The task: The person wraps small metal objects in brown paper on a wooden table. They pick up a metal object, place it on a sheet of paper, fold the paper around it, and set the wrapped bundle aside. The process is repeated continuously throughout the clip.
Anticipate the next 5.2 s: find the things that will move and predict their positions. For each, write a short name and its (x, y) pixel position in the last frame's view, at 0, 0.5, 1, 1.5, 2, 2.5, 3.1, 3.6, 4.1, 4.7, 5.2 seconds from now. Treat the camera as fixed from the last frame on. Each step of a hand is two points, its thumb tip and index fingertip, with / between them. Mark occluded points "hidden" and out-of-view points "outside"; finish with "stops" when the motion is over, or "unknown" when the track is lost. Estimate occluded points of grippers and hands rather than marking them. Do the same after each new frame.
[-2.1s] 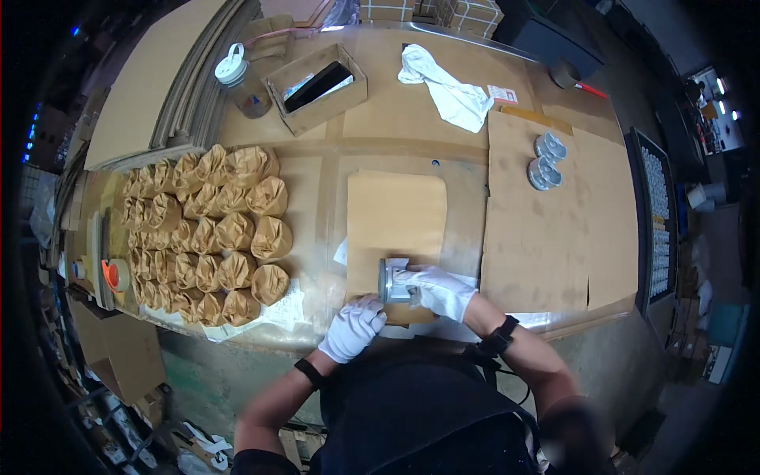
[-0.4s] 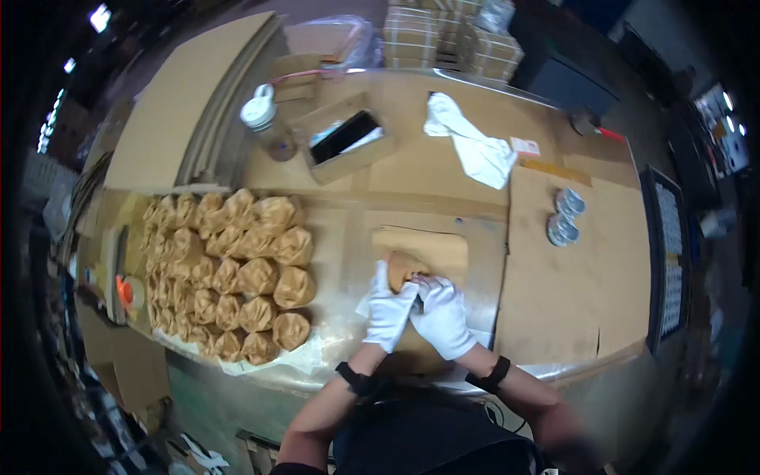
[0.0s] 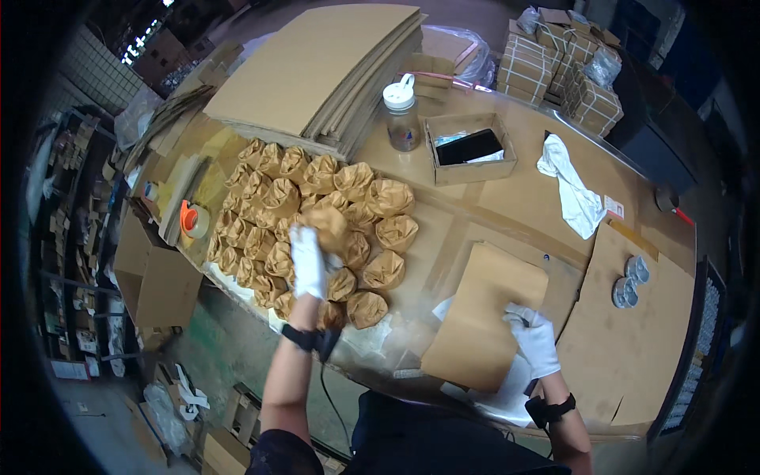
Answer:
silver metal piston: (625, 293) (621, 288) (592, 304) (474, 354) (482, 352) (487, 346) (478, 353) hidden hidden hidden hidden
brown wrapping paper: (325, 228) (326, 208) stops
brown wrapping paper: (486, 316) (496, 316) (491, 318) (494, 317) (495, 309) (499, 312) (497, 321) (512, 322) (511, 296) (523, 292) (493, 301)
left hand: (308, 227)/(314, 224) (445, 352)/(455, 342) (453, 377)/(463, 369) (439, 383)/(447, 378) (435, 383)/(446, 377) (457, 358)/(453, 354) (446, 382)/(454, 374) (500, 339)/(508, 307) (475, 289)/(489, 275) (498, 284)/(495, 266) (481, 311)/(473, 287)
right hand: (512, 320)/(508, 311) (618, 294)/(627, 293) (591, 308)/(593, 306) (467, 371)/(466, 364) (477, 345)/(466, 342) (485, 340)/(477, 337) (480, 350)/(469, 349) (485, 347)/(497, 312) (495, 297)/(504, 273) (498, 300)/(503, 283) (484, 325)/(489, 303)

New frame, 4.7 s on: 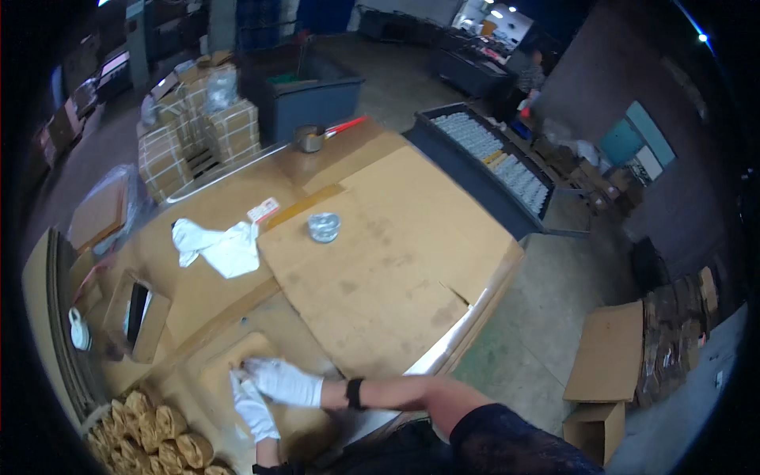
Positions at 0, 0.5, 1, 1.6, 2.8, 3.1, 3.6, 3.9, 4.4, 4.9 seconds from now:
silver metal piston: (323, 227) (323, 227) (323, 227) (330, 229) (284, 419) hidden hidden hidden hidden hidden
brown wrapping paper: (246, 374) (242, 401) (144, 452) hidden (140, 453) (140, 453) (140, 453) hidden hidden hidden
brown wrapping paper: hidden hidden (260, 407) (264, 395) (243, 413) (236, 410) (229, 382) (239, 379) (239, 389) (256, 417)
left hand: (244, 376)/(233, 364) (264, 399)/(243, 391) (150, 459)/(141, 459) (314, 458)/(308, 443) (284, 430)/(278, 425) (239, 380)/(234, 381) (251, 389)/(227, 369) (241, 386)/(226, 367) (246, 390)/(232, 379) (251, 416)/(233, 403)
right hand: (259, 383)/(246, 371) (272, 409)/(254, 395) (292, 378)/(282, 372) (333, 229)/(336, 231) (281, 411)/(290, 413) (267, 406)/(245, 382) (260, 384)/(237, 356) (262, 383)/(241, 360) (254, 375)/(247, 368) (260, 401)/(248, 395)

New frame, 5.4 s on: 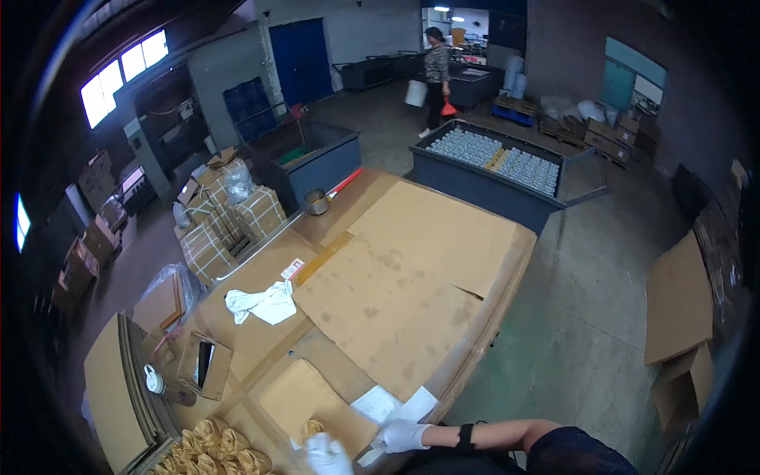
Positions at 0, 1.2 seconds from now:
brown wrapping paper: (313, 432) (371, 434)
left hand: (336, 444)/(327, 435) (520, 351)/(519, 338)
right hand: (380, 447)/(383, 445) (544, 409)/(538, 409)

